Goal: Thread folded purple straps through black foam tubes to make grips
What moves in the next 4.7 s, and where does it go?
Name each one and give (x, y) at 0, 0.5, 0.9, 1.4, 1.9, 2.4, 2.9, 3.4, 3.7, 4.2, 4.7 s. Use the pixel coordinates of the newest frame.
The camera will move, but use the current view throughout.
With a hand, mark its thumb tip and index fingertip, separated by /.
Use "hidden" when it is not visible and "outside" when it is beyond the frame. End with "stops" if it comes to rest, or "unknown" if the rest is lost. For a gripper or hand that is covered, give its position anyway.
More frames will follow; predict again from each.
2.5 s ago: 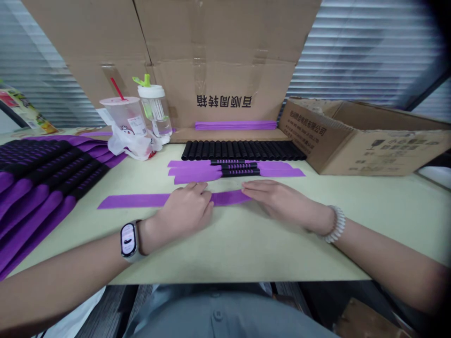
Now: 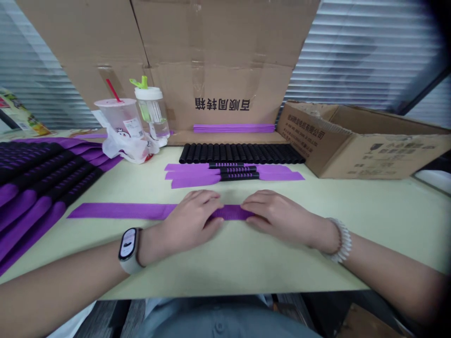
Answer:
purple strap with black foam grip: (240, 177) (239, 176) (233, 176) (233, 176) (232, 176) (229, 176) stops
left hand: (220, 216)/(223, 208) (210, 202)/(202, 179) (204, 195)/(194, 180) (211, 201)/(207, 177) (212, 202)/(208, 180) (207, 202)/(202, 183) (217, 211)/(219, 202) (214, 213)/(215, 213) (222, 216)/(223, 210) (230, 214)/(231, 210) (235, 215)/(234, 213)
right hand: (247, 217)/(241, 215) (252, 199)/(253, 201) (251, 203)/(257, 206) (247, 213)/(238, 199) (245, 195)/(245, 167) (249, 194)/(247, 172) (245, 210)/(240, 206) (247, 216)/(243, 217) (245, 215)/(239, 216) (240, 217)/(234, 217) (242, 214)/(238, 216)

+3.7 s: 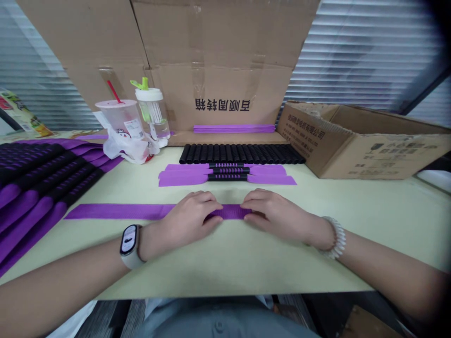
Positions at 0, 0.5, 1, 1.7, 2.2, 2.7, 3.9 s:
flat purple strap: (161, 211) (159, 213) (158, 214) (148, 224) (143, 227) (149, 216) (156, 216)
left hand: (222, 217)/(223, 211) (230, 215)/(231, 211) (235, 216)/(234, 214) (234, 216)/(231, 220) (234, 216)/(227, 220) (225, 214)/(227, 200) (232, 218)/(232, 214)

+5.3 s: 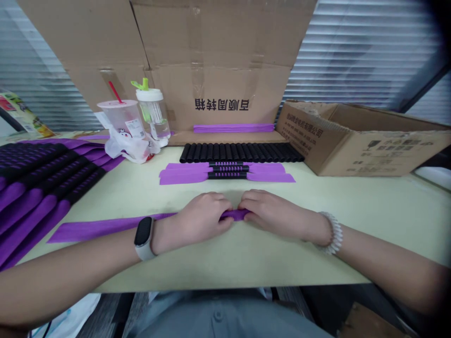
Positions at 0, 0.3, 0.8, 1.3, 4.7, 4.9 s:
flat purple strap: (151, 222) (148, 223) (145, 225) (145, 225) (249, 218) (248, 209)
left hand: (231, 216)/(227, 217) (230, 215)/(227, 220) (233, 216)/(228, 220) (231, 215)/(227, 220) (167, 226)/(145, 244) (196, 220)/(194, 202)

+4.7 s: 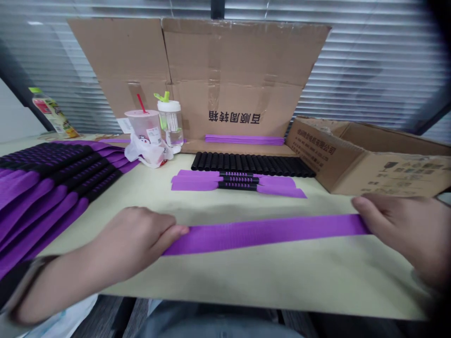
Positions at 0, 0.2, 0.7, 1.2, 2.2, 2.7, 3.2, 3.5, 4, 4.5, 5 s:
flat purple strap: (261, 232) (258, 222) (267, 217) (271, 217) (282, 213) (284, 212) (287, 216) (290, 219) (220, 217) (229, 198) (298, 215)
left hand: (179, 232)/(156, 248) (206, 229)/(204, 211) (239, 246)/(237, 208) (216, 220)/(221, 208) (215, 216)/(219, 215) (216, 216)/(219, 217) (215, 217)/(218, 218) (213, 216)/(216, 221) (215, 218)/(215, 223) (208, 200)/(212, 193) (214, 215)/(215, 219)

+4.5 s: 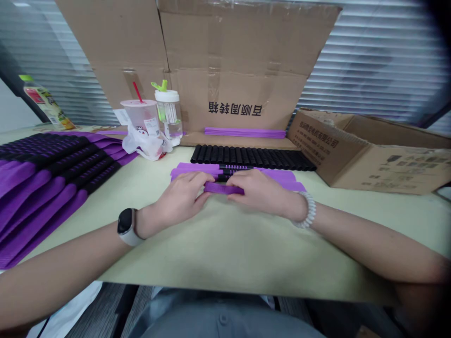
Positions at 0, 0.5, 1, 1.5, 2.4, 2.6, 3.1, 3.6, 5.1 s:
flat purple strap: (229, 190) (298, 207) (291, 201) (290, 201) (289, 203) (287, 208) (298, 217) (279, 222) (280, 231)
left hand: (208, 192)/(212, 185) (213, 207)/(215, 211) (212, 206)/(216, 206) (215, 206)/(217, 204) (214, 207)/(217, 208) (215, 208)/(217, 212) (217, 209)/(218, 213) (217, 208)/(218, 212) (221, 212)/(217, 210)
right hand: (228, 193)/(230, 194) (223, 211)/(227, 211) (227, 208)/(224, 208) (226, 207)/(228, 208) (226, 207)/(229, 210) (225, 208)/(227, 212) (222, 209)/(224, 215) (232, 207)/(234, 215) (227, 218)/(230, 212)

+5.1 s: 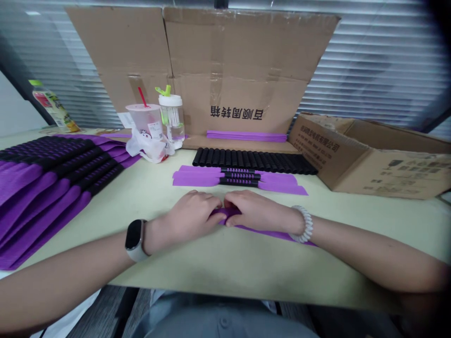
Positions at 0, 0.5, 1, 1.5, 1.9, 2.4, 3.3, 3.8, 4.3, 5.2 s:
flat purple strap: (282, 235) (273, 233) (253, 212) (248, 201) (259, 199) (254, 179) (251, 202) (246, 206) (248, 194) (267, 171)
left hand: (223, 215)/(219, 213) (214, 205)/(200, 205) (198, 182)/(180, 182) (183, 165)/(170, 167) (182, 161)/(167, 162) unknown
right hand: (229, 222)/(231, 215) (222, 211)/(232, 217) (224, 206)/(240, 211) (239, 208)/(260, 212) (292, 220)/(315, 227) (318, 191)/(326, 196) (298, 201)/(287, 195) (284, 219)/(275, 208) (299, 203)/(304, 209) (346, 175)/(353, 177)

